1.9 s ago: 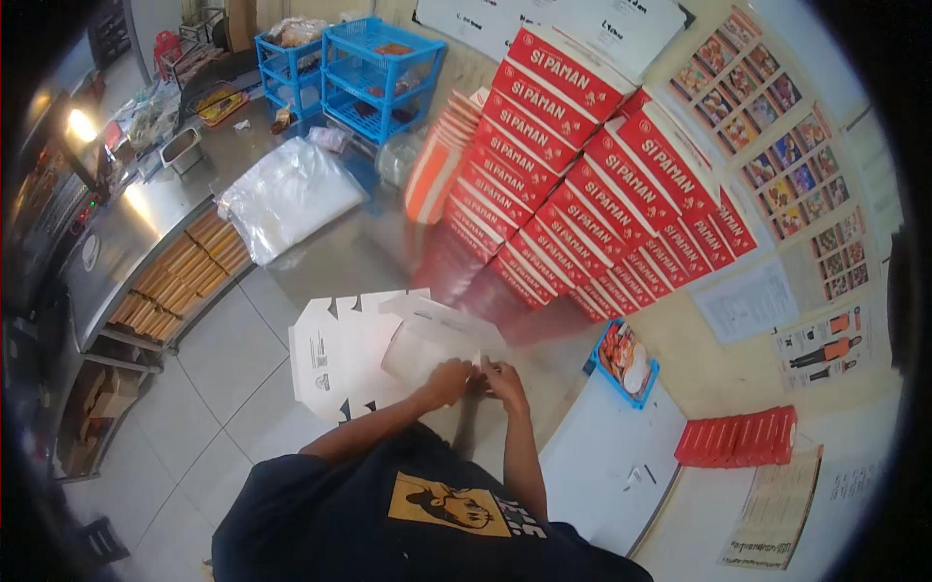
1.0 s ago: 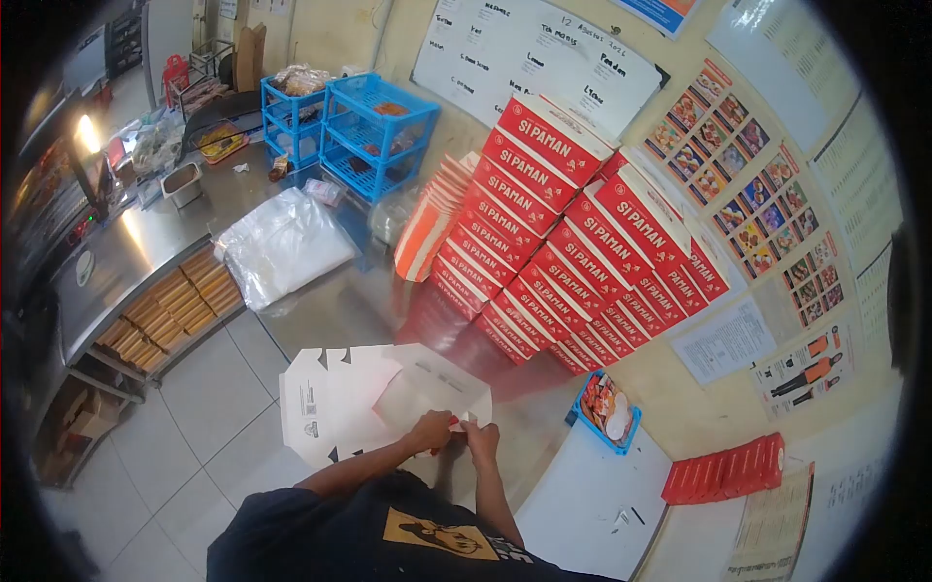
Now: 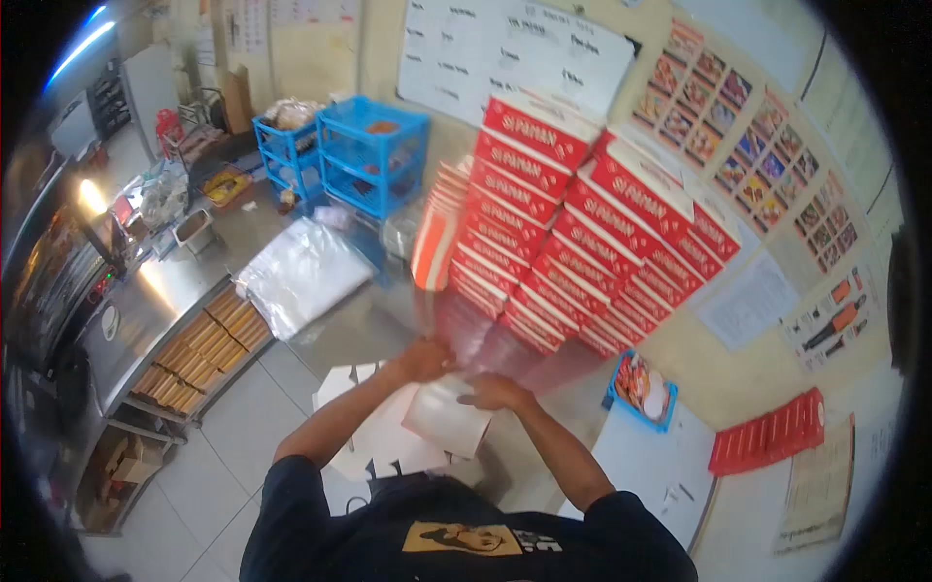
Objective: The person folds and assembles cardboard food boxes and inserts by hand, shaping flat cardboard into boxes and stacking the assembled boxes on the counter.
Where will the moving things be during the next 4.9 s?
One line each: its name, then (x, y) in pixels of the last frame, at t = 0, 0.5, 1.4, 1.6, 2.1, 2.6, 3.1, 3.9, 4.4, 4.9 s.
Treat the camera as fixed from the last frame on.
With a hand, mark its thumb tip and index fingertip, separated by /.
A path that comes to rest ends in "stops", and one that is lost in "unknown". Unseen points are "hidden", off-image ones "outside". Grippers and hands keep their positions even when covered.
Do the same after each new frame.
red and white cardboard food box: (447, 413) (459, 419) (478, 391) (482, 381) (489, 382) (489, 396) (509, 386) (707, 181) (623, 80) (569, 96)
red and white cardboard food box: (376, 429) (376, 429) (376, 429) (376, 429) (376, 429) (376, 429) (376, 429) (376, 429) (376, 429) (385, 406)
stack of flat white box blanks: (376, 432) (376, 432) (376, 432) (376, 432) (376, 432) (376, 432) (376, 432) (376, 432) (376, 432) (385, 410)
left hand: (458, 367)/(446, 363) (464, 381)/(461, 371) (451, 392)/(439, 368) (455, 375)/(440, 353) (466, 380)/(438, 329) (491, 423)/(499, 375) (486, 417)/(483, 343) (530, 147)/(487, 95) (500, 178)/(458, 145) (439, 478)/(437, 438)
right hand: (461, 408)/(464, 383) (493, 394)/(499, 383) (504, 402)/(515, 396) (509, 397)/(519, 382) (530, 387)/(537, 366) (495, 400)/(506, 375) (544, 376)/(548, 346) (732, 240)/(720, 212) (679, 94)/(666, 108) (613, 79)/(611, 97)

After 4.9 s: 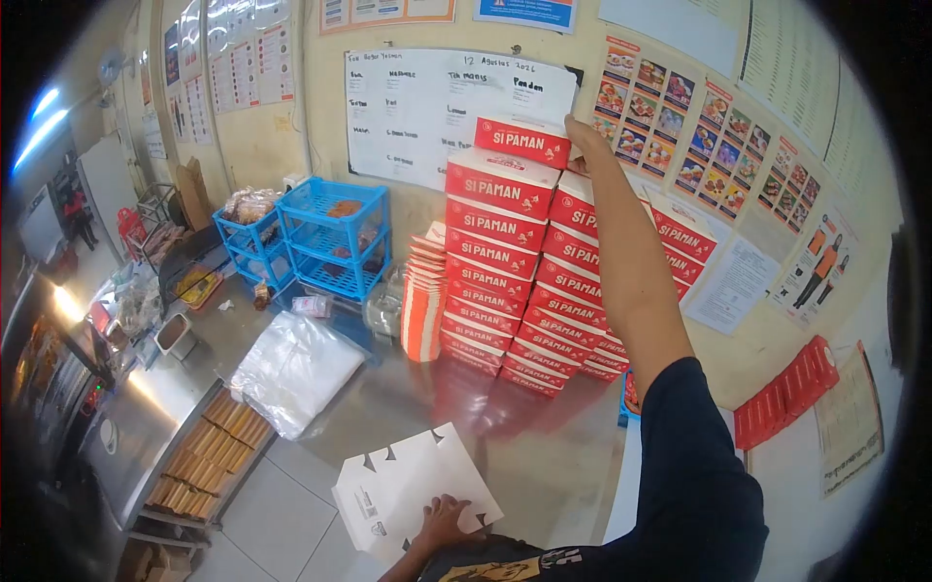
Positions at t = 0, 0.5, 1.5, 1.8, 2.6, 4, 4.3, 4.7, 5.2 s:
red and white cardboard food box: (417, 490) (407, 474) (438, 485) (436, 478) (433, 481) (431, 472) (430, 472) (436, 473) (445, 470)
stack of flat white box blanks: (417, 493) (407, 476) (428, 479) (428, 479) (428, 479) (429, 478) (428, 479) (433, 479) (436, 476)
left hand: (483, 540)/(469, 503) (453, 509)/(456, 503) (452, 488)/(449, 491) (469, 488)/(465, 486) (487, 506)/(472, 506) (491, 506)/(471, 504) (490, 506)/(472, 504) (487, 511)/(480, 489) (470, 491)/(471, 492)
right hand: (563, 115)/(563, 133) (483, 436)/(480, 421) (506, 498)/(501, 493) (504, 481)/(502, 481) (491, 482)/(500, 475) (464, 428)/(469, 419) (461, 427)/(469, 419) (475, 439)/(473, 436) (500, 473)/(491, 463)

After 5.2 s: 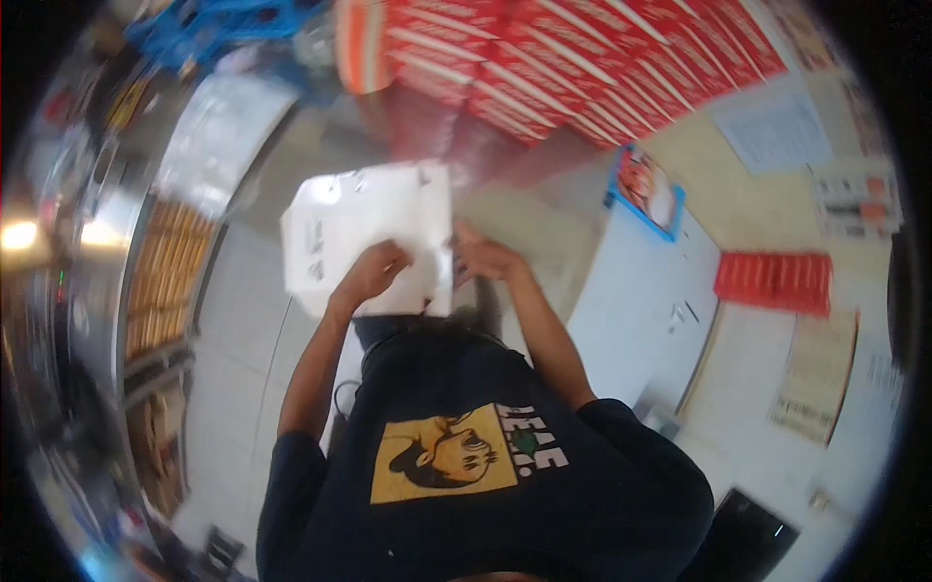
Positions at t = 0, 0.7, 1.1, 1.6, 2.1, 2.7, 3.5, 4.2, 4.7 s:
red and white cardboard food box: (370, 237) (396, 236) (370, 241) (352, 244) (350, 247) (355, 235) (412, 200) (397, 199) (407, 217)
stack of flat white box blanks: (370, 240) (332, 237) stops
left hand: (406, 264)/(408, 264) (401, 281)/(398, 268) (388, 230)/(388, 236) (396, 235)/(394, 244) (404, 239)/(407, 242) (354, 240)/(355, 227) (419, 252)/(398, 224) (436, 193)/(442, 198) (450, 205)/(458, 210)
right hand: (446, 241)/(438, 224) (447, 254)/(443, 238) (445, 244)/(445, 227) (427, 237)/(430, 233) (404, 247)/(409, 241) (406, 239)/(426, 235) (480, 212)/(484, 190) (454, 227)/(457, 200) (475, 226)/(472, 217)

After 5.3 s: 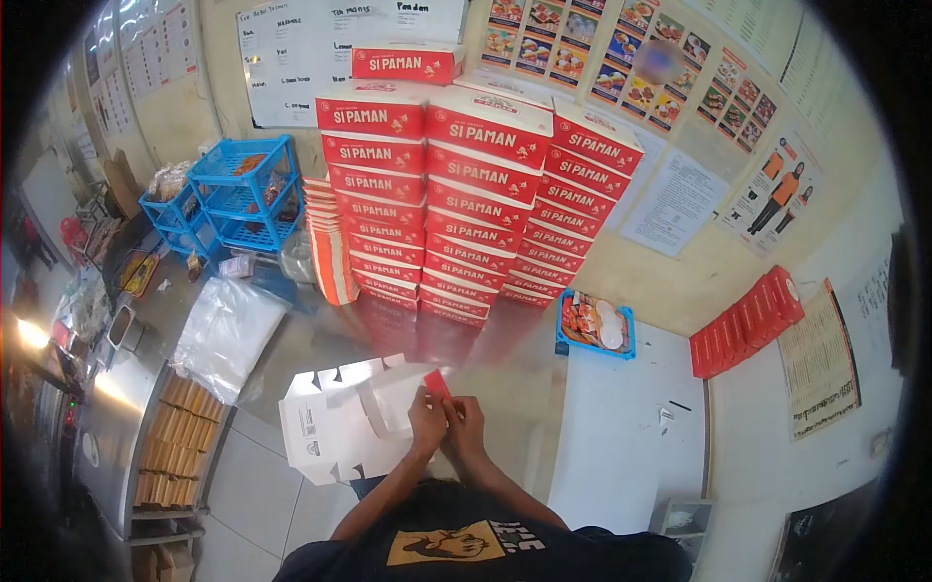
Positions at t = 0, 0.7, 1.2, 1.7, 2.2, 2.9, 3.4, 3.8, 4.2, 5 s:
red and white cardboard food box: (400, 400) (386, 411) (407, 417) (395, 411) (415, 396) (424, 389) (428, 392) (420, 389) (418, 395) (433, 417)
left hand: (435, 393)/(434, 394) (427, 390)/(429, 395) (430, 391)/(431, 392) (440, 396)/(439, 402) (457, 391)/(465, 395) (463, 395)/(462, 391) (469, 397)/(470, 397) (464, 390)/(465, 398) (465, 391)/(466, 395) (480, 404)/(475, 403)
right hand: (447, 405)/(450, 401) (447, 411)/(445, 404) (447, 415)/(445, 404) (453, 411)/(450, 403) (479, 406)/(476, 400) (483, 408)/(480, 412) (492, 406)/(490, 410) (487, 411)/(485, 406) (478, 418)/(479, 410) (486, 413)/(484, 413)

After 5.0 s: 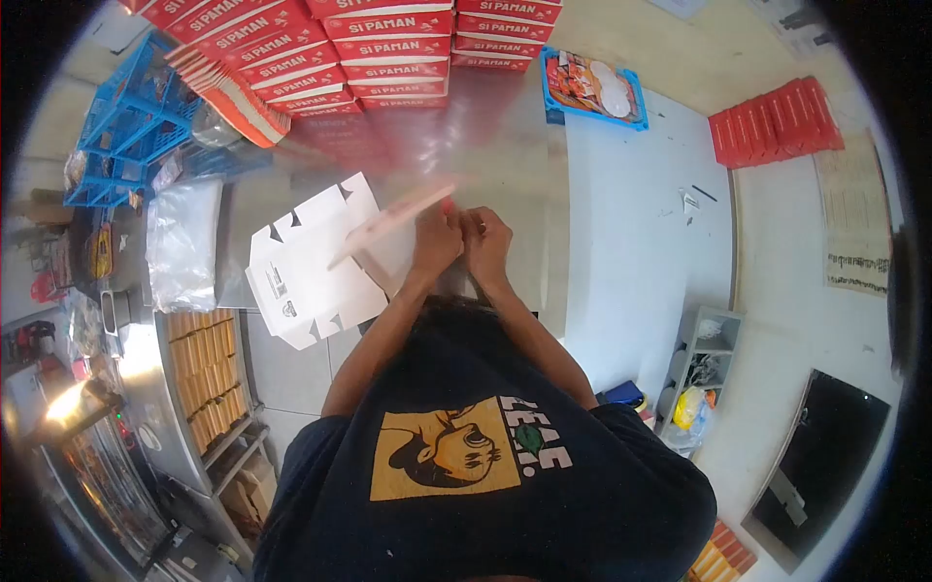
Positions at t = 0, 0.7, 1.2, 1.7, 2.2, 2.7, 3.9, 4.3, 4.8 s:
red and white cardboard food box: (400, 236) (411, 229) (415, 234) (417, 239) (401, 259) (405, 230) (419, 210) (407, 185) (409, 177)
left hand: (456, 204)/(450, 203) (461, 225)/(464, 237) (462, 222)/(461, 236) (366, 215)/(342, 237) (376, 212)/(368, 209) (382, 217)/(379, 200) (378, 239)/(357, 219) (350, 213)/(328, 194) (344, 210)/(317, 191)
right hand: (466, 214)/(464, 214) (461, 202)/(481, 205) (471, 216)/(478, 224) (472, 212)/(495, 192) (412, 212)/(413, 197) (450, 216)/(466, 205) (449, 209)/(455, 196) (439, 202)/(440, 177) (456, 189)/(460, 162)

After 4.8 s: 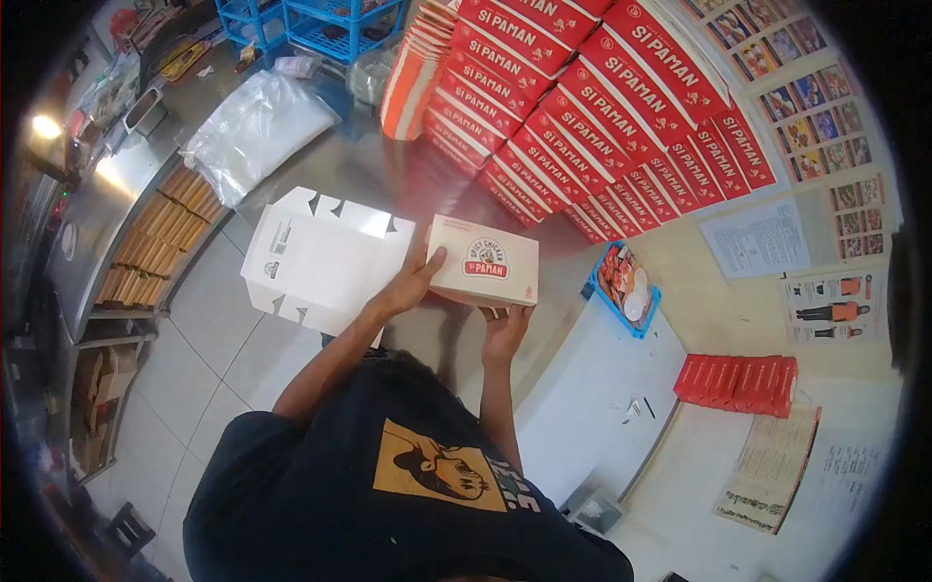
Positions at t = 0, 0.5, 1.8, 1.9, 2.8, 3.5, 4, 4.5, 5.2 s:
red and white cardboard food box: (482, 262) (490, 255) (477, 248) (467, 233) (752, 43) (703, 29) (703, 29) hidden hidden
red and white cardboard food box: (328, 265) (328, 265) (328, 265) (328, 265) (330, 259) (352, 274) (375, 272) (376, 276) (370, 263)
left hand: (445, 251)/(429, 216) (455, 249)/(433, 204) (493, 265)/(463, 198) (492, 250)/(454, 190) (356, 328)/(367, 289) (387, 278)/(375, 280) (412, 281)/(412, 286) (418, 264)/(417, 266) (425, 288)/(419, 291)
right hand: (518, 299)/(529, 282) (532, 295)/(544, 276) (521, 263)/(572, 236) (505, 269)/(555, 242) (809, 77)/(785, 84) (414, 322)/(420, 288) (430, 299)/(438, 299) (438, 280)/(449, 274) (430, 298)/(440, 290)

